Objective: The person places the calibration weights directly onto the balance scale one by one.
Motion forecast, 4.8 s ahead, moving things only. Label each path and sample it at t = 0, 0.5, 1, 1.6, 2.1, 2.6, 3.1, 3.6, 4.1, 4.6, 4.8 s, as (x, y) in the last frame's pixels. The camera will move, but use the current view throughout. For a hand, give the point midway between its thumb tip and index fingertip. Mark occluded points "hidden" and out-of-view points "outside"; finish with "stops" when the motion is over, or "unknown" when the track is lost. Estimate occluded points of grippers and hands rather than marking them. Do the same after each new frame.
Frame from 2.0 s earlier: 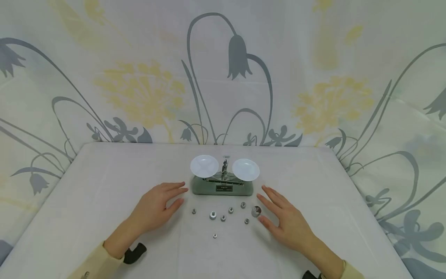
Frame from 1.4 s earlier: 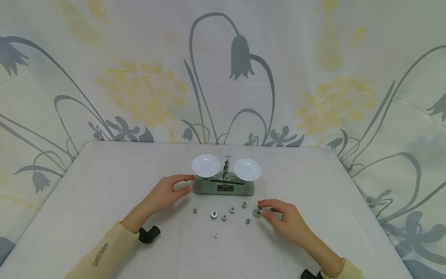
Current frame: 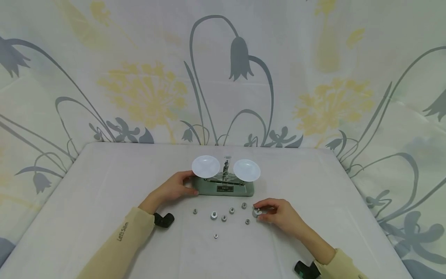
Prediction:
large silver calibration weight: (257, 212) (257, 212) (257, 213) (257, 214) (257, 214) (259, 210) (263, 203) (266, 193) (267, 184) (263, 177) (261, 174)
right hand: (257, 212) (257, 211) (257, 212) (258, 212) (258, 211) (261, 208) (264, 202) (266, 193) (267, 183) (264, 176) (262, 174)

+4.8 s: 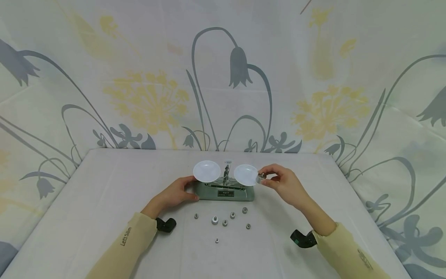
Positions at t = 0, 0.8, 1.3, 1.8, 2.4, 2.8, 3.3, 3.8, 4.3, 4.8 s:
large silver calibration weight: (261, 178) (253, 171) (249, 171) (246, 170) stops
right hand: (262, 178) (255, 170) (250, 170) (246, 169) (245, 172) (244, 172) (246, 172) (252, 168) (263, 174) (267, 186)

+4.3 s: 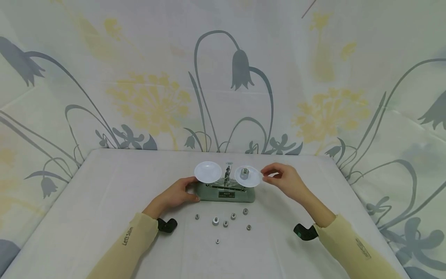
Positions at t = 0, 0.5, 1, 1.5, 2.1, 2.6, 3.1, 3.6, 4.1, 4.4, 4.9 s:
right hand: (264, 175) (268, 187) (263, 204) (256, 220) (252, 227) (250, 229) (250, 230) (250, 232) (251, 229) (251, 229) (254, 226)

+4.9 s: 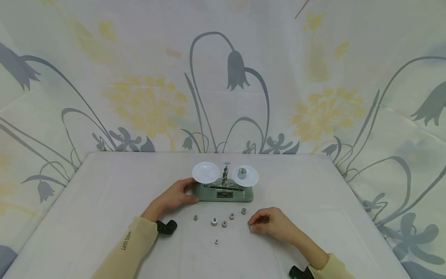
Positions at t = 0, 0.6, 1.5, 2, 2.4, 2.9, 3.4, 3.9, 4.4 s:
small silver calibration weight: (251, 228) (251, 225) (255, 218) (258, 209) (260, 202) (259, 193) (259, 184) (257, 179) (255, 174)
right hand: (252, 226) (252, 223) (256, 216) (260, 208) (261, 202) (261, 193) (261, 185) (259, 180) (256, 175)

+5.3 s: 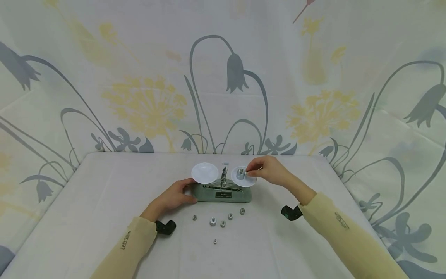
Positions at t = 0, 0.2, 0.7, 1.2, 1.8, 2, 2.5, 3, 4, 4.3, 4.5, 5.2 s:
right hand: (249, 173) (249, 173) (247, 174) (246, 175) (250, 173) (252, 172) (261, 174) (265, 181) (257, 200) (254, 204) (251, 206) (246, 210)

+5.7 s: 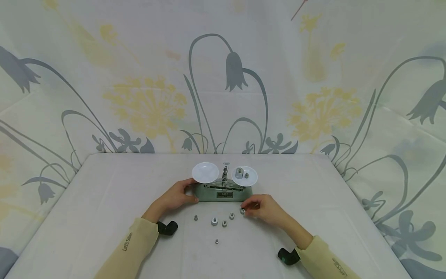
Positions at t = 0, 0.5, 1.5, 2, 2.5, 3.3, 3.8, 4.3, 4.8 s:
small silver calibration weight: (242, 211) (242, 211) (242, 211) (242, 210) (244, 209) (246, 207) (246, 205) (248, 201) (251, 196)
right hand: (246, 210) (244, 211) (244, 211) (244, 210) (245, 209) (247, 207) (248, 205) (249, 200) (252, 196)

